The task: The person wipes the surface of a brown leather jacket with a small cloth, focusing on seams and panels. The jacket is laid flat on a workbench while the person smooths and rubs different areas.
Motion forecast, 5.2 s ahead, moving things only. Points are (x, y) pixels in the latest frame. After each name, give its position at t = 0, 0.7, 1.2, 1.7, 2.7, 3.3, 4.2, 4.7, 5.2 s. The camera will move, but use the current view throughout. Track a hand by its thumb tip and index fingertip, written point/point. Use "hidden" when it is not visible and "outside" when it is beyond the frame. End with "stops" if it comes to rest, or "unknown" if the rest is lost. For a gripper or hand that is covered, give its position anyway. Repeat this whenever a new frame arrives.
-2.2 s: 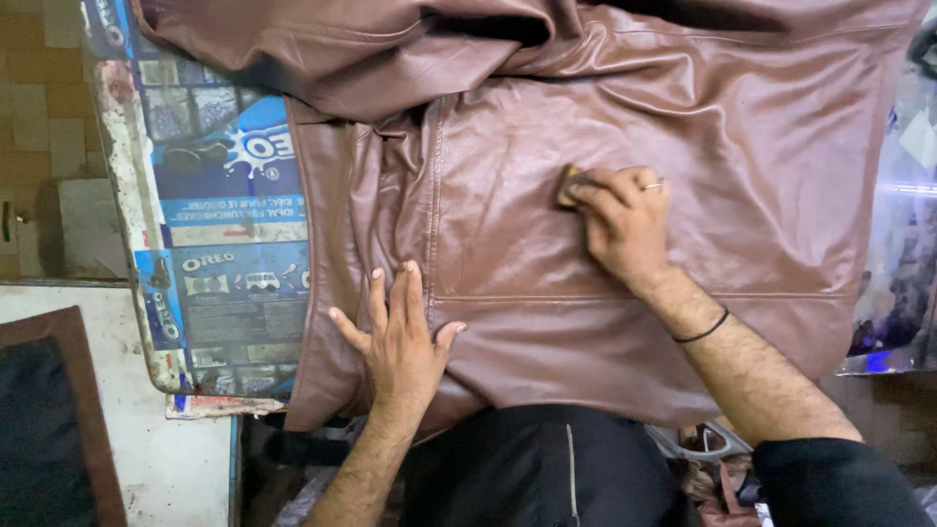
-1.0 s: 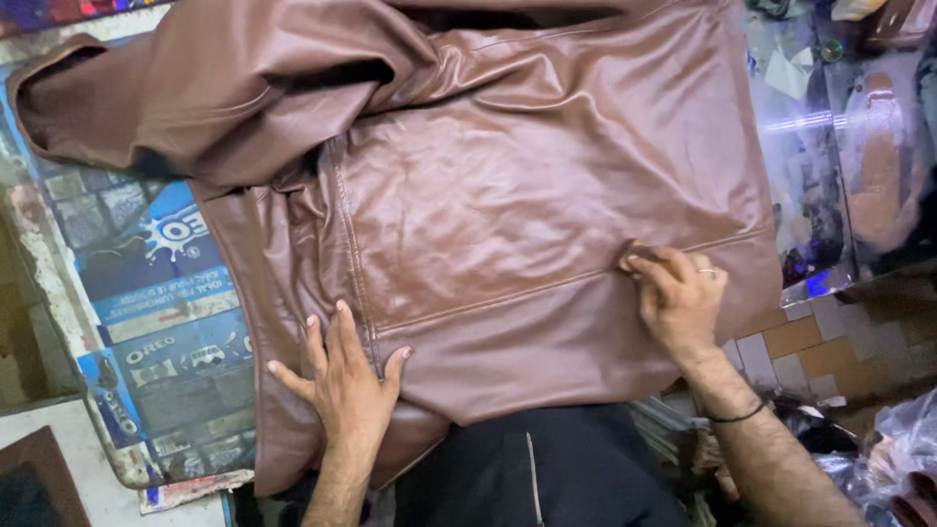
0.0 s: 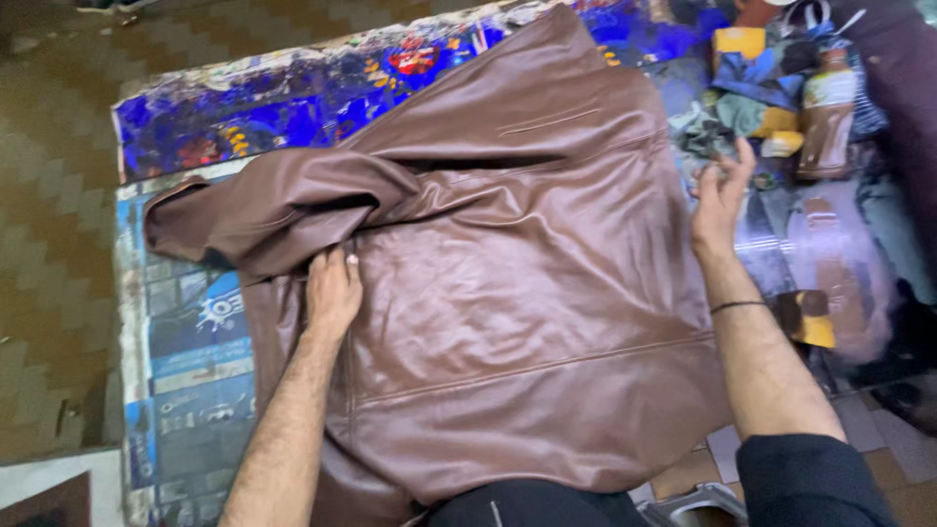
brown leather jacket: (498, 307) (487, 305) (476, 284) (484, 219) (485, 260) (474, 307) (470, 291) (495, 304) (488, 297)
left hand: (352, 258)/(338, 246) (355, 245)/(340, 236) (326, 214)/(308, 198) unknown
right hand: (710, 165)/(744, 139) (699, 108)/(723, 84) (692, 85)/(713, 60) (642, 32)/(659, 1) (669, 411)/(685, 386) (697, 470)/(691, 427) (679, 511)/(665, 500) outside outside

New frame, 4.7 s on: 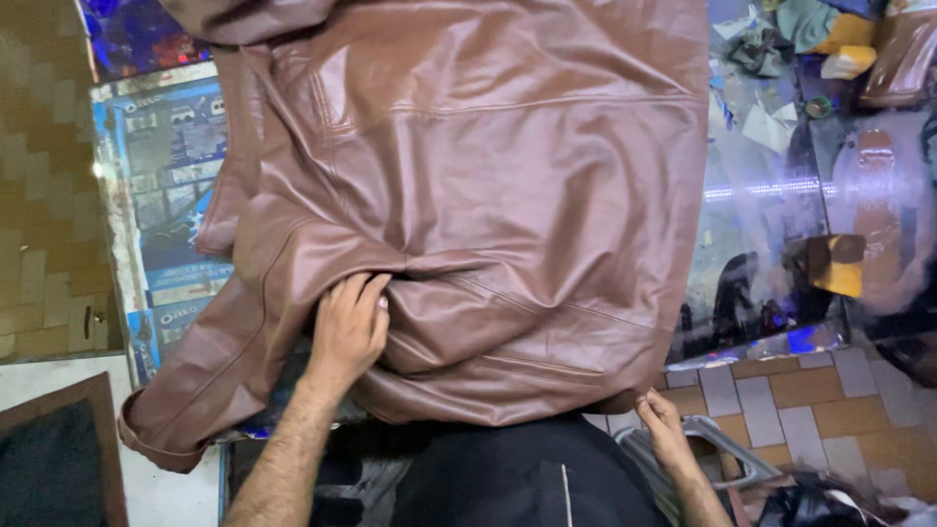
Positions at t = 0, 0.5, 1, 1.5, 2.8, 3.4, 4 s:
brown leather jacket: (476, 161) (468, 151) (467, 152) (484, 110) (494, 193) (480, 189) (457, 195)
left hand: (382, 304)/(383, 274) (386, 301)/(385, 286) (457, 317)/(433, 307) (546, 261)/(528, 220) (357, 446)/(310, 447) (169, 308)/(157, 288) (437, 390)/(422, 384)
right hand: (634, 395)/(623, 392) (653, 391)/(639, 395) (738, 386)/(747, 391) (716, 231)/(754, 181) (644, 214)/(657, 157) (645, 209)/(656, 156) (637, 205)/(646, 151)

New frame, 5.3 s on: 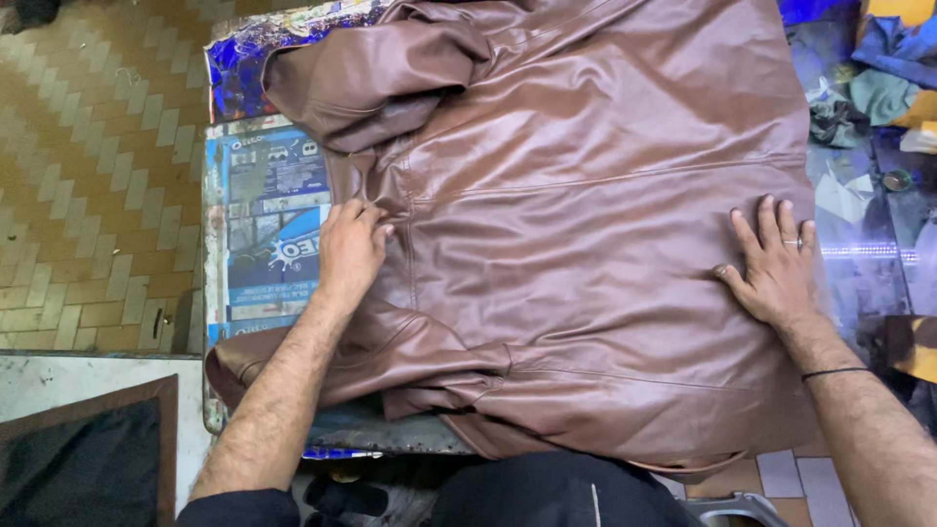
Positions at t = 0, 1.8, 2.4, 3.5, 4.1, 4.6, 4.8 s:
brown leather jacket: (564, 198) (564, 204) (552, 199) (467, 209) stops
small brown-stained yellow sponge: (914, 346) (914, 346) (914, 346) (914, 346) (914, 346) (914, 346) (831, 358)
right hand: (717, 271)/(739, 213) (703, 303)/(734, 244) (705, 307)/(734, 249) (727, 307)/(750, 243) (657, 436)/(669, 357) (794, 409)/(853, 380) (848, 379)/(880, 358)

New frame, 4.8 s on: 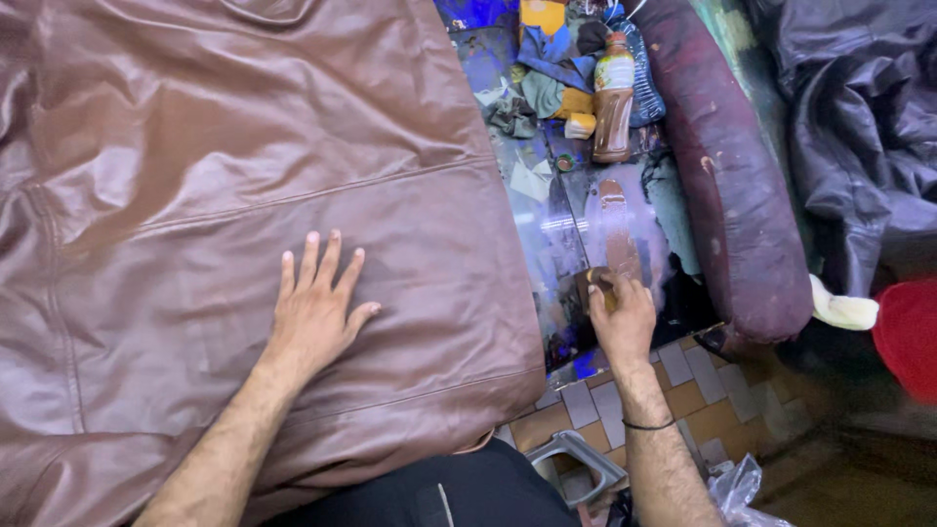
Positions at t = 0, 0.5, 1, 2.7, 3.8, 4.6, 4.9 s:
small brown-stained yellow sponge: (602, 284) (625, 254) (644, 192) (632, 261) (563, 173) (516, 151) (491, 147)
left hand: (372, 311)/(353, 255) (372, 283)/(359, 231) (372, 283)/(360, 233) (398, 228)/(393, 178) (420, 230)/(412, 185) (420, 233)/(409, 188) (417, 234)/(406, 190)
right hand: (596, 289)/(610, 271) (618, 258)/(634, 242) (646, 200)/(651, 187) (631, 266)/(627, 258) (578, 188)/(580, 170) (543, 158)/(531, 156) (504, 164)/(492, 163)

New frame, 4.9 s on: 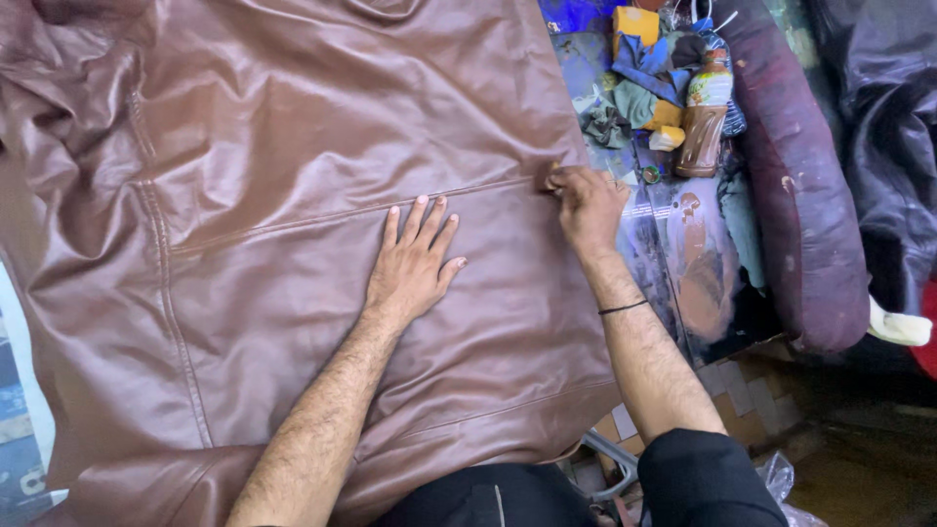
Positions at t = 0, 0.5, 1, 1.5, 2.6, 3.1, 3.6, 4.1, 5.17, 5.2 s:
small brown-stained yellow sponge: (548, 177) (505, 200) (574, 184) (539, 191) (537, 200) (557, 230) (535, 208) (500, 281) (483, 208) (489, 198)
left hand: (464, 263)/(454, 215) (463, 263)/(446, 206) (462, 266)/(445, 207) (454, 269)/(428, 197) (412, 238)/(390, 184) (438, 265)/(413, 207) (433, 286)/(402, 221) (431, 292)/(399, 224) (435, 304)/(401, 233) (435, 303)/(401, 233)
right hand: (553, 192)/(542, 191) (527, 215)/(514, 209) (576, 199)/(566, 192) (546, 207)/(535, 199) (549, 219)/(533, 211) (583, 242)/(571, 235) (541, 222)/(529, 224) (533, 275)/(514, 273) (500, 230)/(483, 229) (505, 224)/(488, 219)

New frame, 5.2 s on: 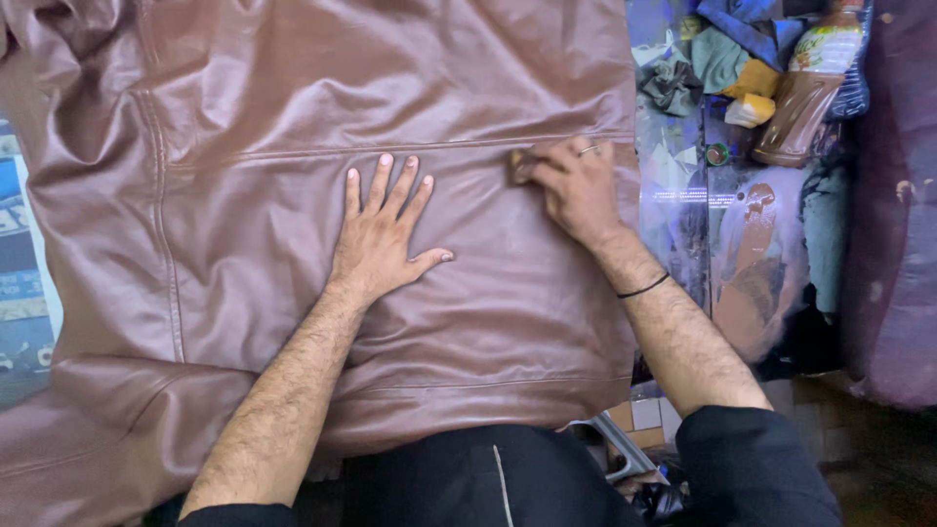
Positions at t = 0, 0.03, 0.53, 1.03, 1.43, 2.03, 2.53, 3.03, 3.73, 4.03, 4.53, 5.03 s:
small brown-stained yellow sponge: (521, 165) (531, 156) (566, 213) (521, 173) (564, 151) (605, 182) (746, 253) (754, 302) (721, 336) (697, 339) (599, 306) (607, 245)
left hand: (450, 258)/(428, 178) (450, 258)/(429, 178) (447, 260)/(425, 181) (449, 263)/(426, 182) (449, 258)/(427, 177) (453, 249)/(431, 170) (448, 246)/(428, 166) (445, 243)/(429, 170) (478, 342)/(480, 258) (475, 347)/(480, 253) (464, 351)/(467, 253) (462, 355)/(465, 257)
right hand: (535, 193)/(517, 189) (543, 187)/(525, 179) (594, 229)/(578, 219) (536, 198)/(520, 187) (577, 176)/(562, 167) (626, 197)/(624, 183) (751, 255)/(764, 241) (747, 314)/(751, 301) (717, 344)/(732, 333) (690, 351)/(707, 337) (618, 323)/(610, 312) (627, 261)/(616, 253)

